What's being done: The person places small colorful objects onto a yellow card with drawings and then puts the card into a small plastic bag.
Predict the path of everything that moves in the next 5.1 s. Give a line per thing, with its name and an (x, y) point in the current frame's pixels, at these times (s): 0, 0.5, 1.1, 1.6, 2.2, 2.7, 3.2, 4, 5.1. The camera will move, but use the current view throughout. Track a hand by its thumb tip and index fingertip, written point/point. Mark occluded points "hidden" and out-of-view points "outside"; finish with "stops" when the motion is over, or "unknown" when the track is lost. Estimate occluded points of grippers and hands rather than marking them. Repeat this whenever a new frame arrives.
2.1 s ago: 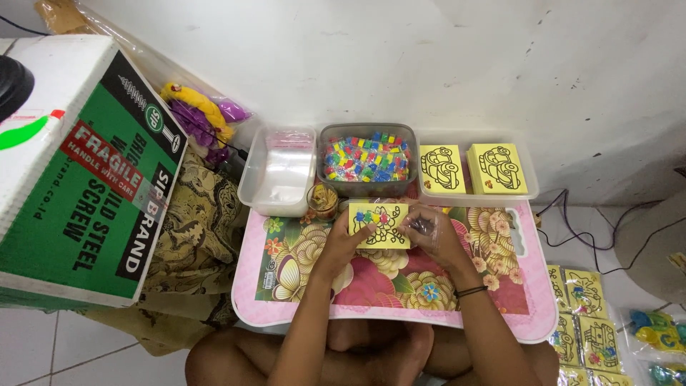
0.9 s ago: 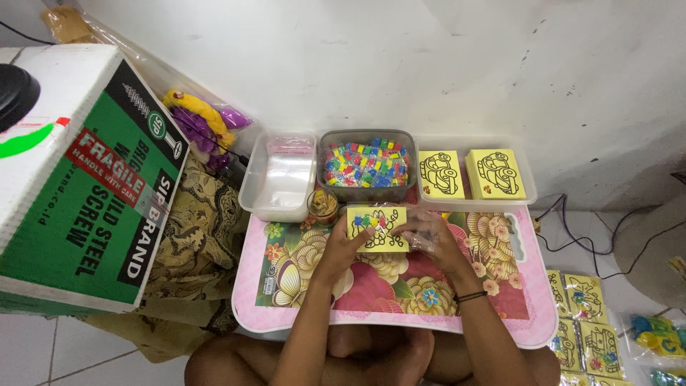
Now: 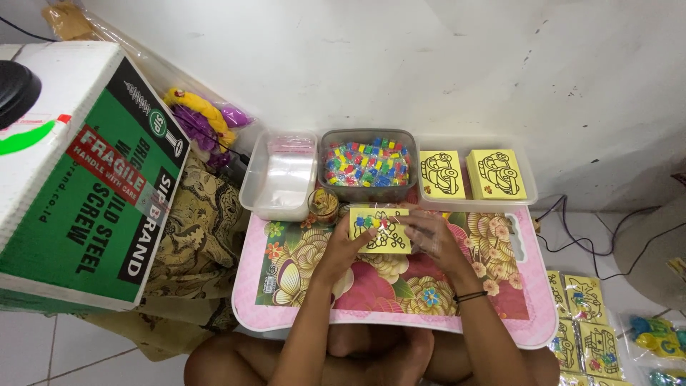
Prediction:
yellow card with flower drawing: (381, 231) (380, 229) (380, 230) (381, 227) (379, 225) (406, 226) (412, 238) (404, 237) (407, 244)
bunch of small colorful pieces: (371, 222) (369, 223) (369, 223) (369, 222) (366, 222) (395, 232) (408, 250) (399, 248) (405, 255)
left hand: (372, 232)/(369, 215) (371, 231)/(368, 213) (372, 230)/(369, 215) (374, 229)/(370, 215) (371, 228)/(367, 212) (403, 237)/(395, 228) (393, 232)/(390, 217) (399, 217)/(393, 226) (384, 214)/(386, 211)
right hand: (407, 226)/(395, 216) (404, 229)/(391, 221) (403, 232)/(392, 236) (469, 210)/(432, 216) (464, 207)/(437, 229) (421, 231)/(420, 225) (417, 227)/(434, 238) (423, 226)/(424, 229) (421, 229)/(426, 212)

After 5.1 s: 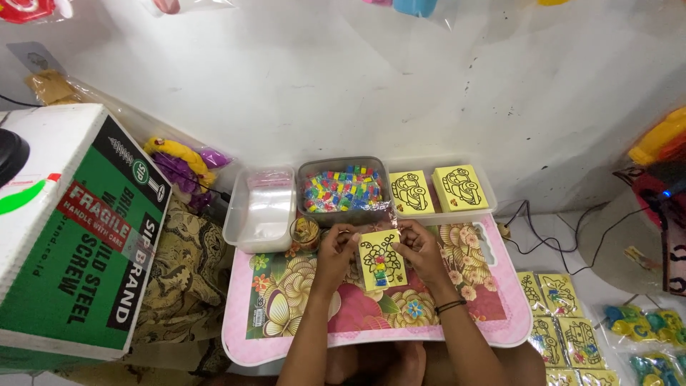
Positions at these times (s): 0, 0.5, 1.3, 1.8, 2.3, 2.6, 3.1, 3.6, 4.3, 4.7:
right hand: (393, 244)/(396, 228) (391, 247)/(394, 229) (392, 243)/(389, 226) (396, 237)/(392, 230) (401, 235)/(396, 236) (406, 233)/(399, 231) (393, 238)/(391, 232) (400, 235)/(395, 238) stops

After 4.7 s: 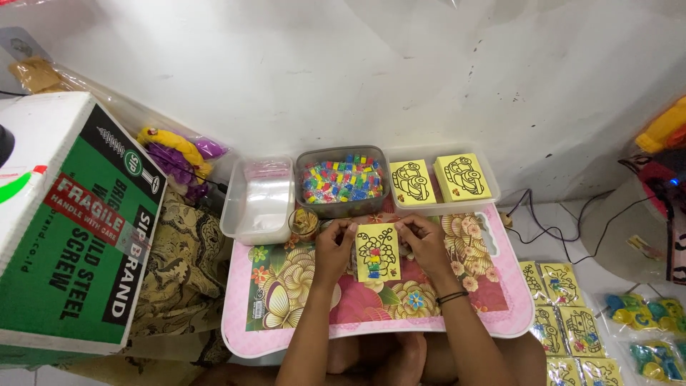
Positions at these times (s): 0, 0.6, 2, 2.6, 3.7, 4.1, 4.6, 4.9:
left hand: (352, 224)/(359, 229) (350, 225)/(357, 228) (350, 223)/(355, 227) (351, 224)/(356, 227) (338, 221)/(354, 227) (352, 225)/(358, 229) (349, 221)/(356, 230) (346, 221)/(355, 229)

